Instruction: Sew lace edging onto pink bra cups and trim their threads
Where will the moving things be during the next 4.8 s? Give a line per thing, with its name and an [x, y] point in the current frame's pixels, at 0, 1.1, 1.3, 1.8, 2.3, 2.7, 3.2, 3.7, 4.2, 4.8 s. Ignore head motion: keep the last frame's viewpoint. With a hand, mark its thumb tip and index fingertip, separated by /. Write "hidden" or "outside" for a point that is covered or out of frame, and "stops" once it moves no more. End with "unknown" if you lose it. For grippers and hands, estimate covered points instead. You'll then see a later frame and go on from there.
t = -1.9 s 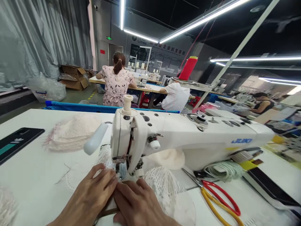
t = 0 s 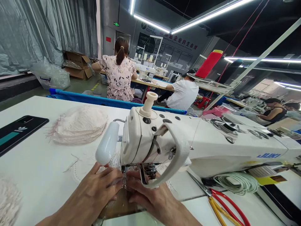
left hand: [126, 188]/[123, 186] [119, 182]/[118, 193] [119, 184]/[116, 194] [118, 185]/[120, 192] [121, 188]/[123, 187] [120, 188]/[123, 189] [121, 189]/[125, 191] [120, 184]/[122, 193] [120, 184]/[127, 187] [117, 189]/[123, 190]
right hand: [129, 197]/[127, 186] [127, 204]/[123, 198] [126, 208]/[122, 196] [125, 213]/[122, 199] [123, 211]/[120, 197] [135, 188]/[131, 184] [131, 194]/[129, 183] [132, 193]/[128, 186] [131, 194]/[127, 186] [131, 195]/[129, 187]

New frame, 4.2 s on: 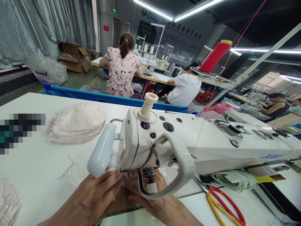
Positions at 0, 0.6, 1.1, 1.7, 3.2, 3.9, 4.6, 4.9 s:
pale pink lace bra cup: [123, 179] [123, 178] [123, 179] [124, 177] [131, 166] outside [126, 195] [130, 189]
left hand: [119, 184]/[126, 187] [117, 187]/[122, 189] [120, 185]/[119, 195] [119, 188]/[120, 190] [111, 167]/[116, 172] [102, 216]/outside [113, 184]/[120, 185] [111, 176]/[120, 179]
right hand: [130, 193]/[126, 185] [130, 194]/[129, 186] [129, 193]/[127, 184] [125, 203]/[123, 185] [147, 178]/[152, 181] [135, 218]/[137, 215] [128, 186]/[131, 177] [133, 179]/[135, 177]

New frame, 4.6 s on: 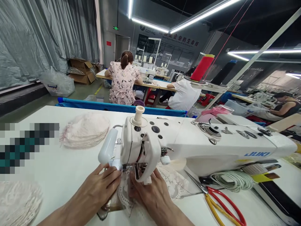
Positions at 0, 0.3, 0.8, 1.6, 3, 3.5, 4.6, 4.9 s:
pale pink lace bra cup: [128, 191] [131, 187] [128, 187] [128, 185] [126, 183] [128, 181] [127, 183] [126, 179]
left hand: [117, 180]/[123, 182] [115, 174]/[123, 178] [121, 186]/[129, 185] [118, 185]/[127, 187] [120, 193]/[126, 196] [121, 197]/[125, 199] [118, 187]/[127, 182] [118, 179]/[129, 176]
right hand: [130, 185]/[132, 176] [134, 179]/[136, 176] [131, 195]/[131, 198] [130, 198]/[128, 193] [130, 196]/[127, 195] [127, 202]/[127, 201] [123, 222]/[128, 178] [121, 217]/[128, 172]

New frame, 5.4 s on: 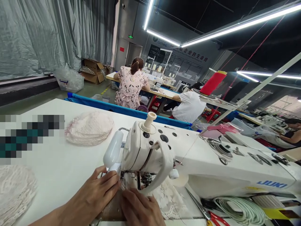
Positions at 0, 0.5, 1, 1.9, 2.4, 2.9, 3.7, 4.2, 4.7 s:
pale pink lace bra cup: [126, 183] [126, 180] outside hidden hidden hidden hidden hidden hidden
pale pink lace bra cup: [169, 200] [169, 200] [169, 200] [169, 200] [163, 207] hidden hidden hidden hidden
left hand: [116, 190]/[124, 185] [115, 192]/[123, 187] outside unknown
right hand: [126, 203]/[121, 199] [121, 202]/[128, 177] outside unknown

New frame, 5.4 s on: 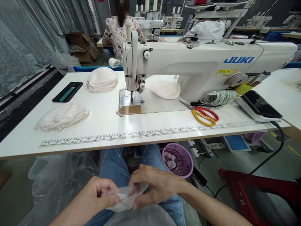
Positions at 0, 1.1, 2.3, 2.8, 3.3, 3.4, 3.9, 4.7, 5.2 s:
pale pink lace bra cup: [122, 198] [121, 200] [123, 200] [122, 198] [123, 189] [123, 189] [125, 199] [123, 200] [125, 206]
left hand: [124, 196]/[118, 206] [119, 195]/[117, 204] [119, 206]/[119, 210] [120, 199]/[121, 202] [119, 190]/[123, 184] [119, 191]/[123, 186] [123, 195]/[124, 201] [125, 195]/[125, 206] [128, 198]/[128, 212]
right hand: [134, 204]/[131, 196] [133, 207]/[129, 194] [137, 203]/[134, 199] [127, 208]/[133, 200] [125, 200]/[134, 195] [126, 200]/[135, 194] [128, 207]/[136, 201] [126, 206]/[138, 201] [126, 216]/[132, 203]

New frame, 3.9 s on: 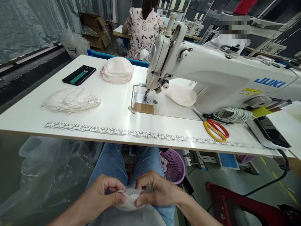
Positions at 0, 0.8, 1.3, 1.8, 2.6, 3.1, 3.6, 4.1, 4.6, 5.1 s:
pale pink lace bra cup: [129, 199] [127, 200] [128, 206] [130, 204] [140, 194] [140, 195] [139, 196] [136, 202] stops
scissors with red and yellow handles: [212, 127] [212, 127] [212, 127] [212, 127] [212, 127] [210, 124] [210, 127] [174, 203] [169, 209] [168, 210]
left hand: [127, 195]/[126, 200] [130, 195]/[126, 206] [132, 200]/[128, 212] [133, 196]/[129, 209] [144, 188]/[139, 199] unknown
right hand: [134, 210]/[139, 204] [131, 208]/[141, 203] [132, 219]/[135, 205] [132, 206]/[137, 199] [143, 194]/[146, 192] [218, 130]/[215, 129] [215, 130]/[215, 127] [183, 221]/[174, 192] [177, 225]/[166, 199] [179, 223]/[166, 201]

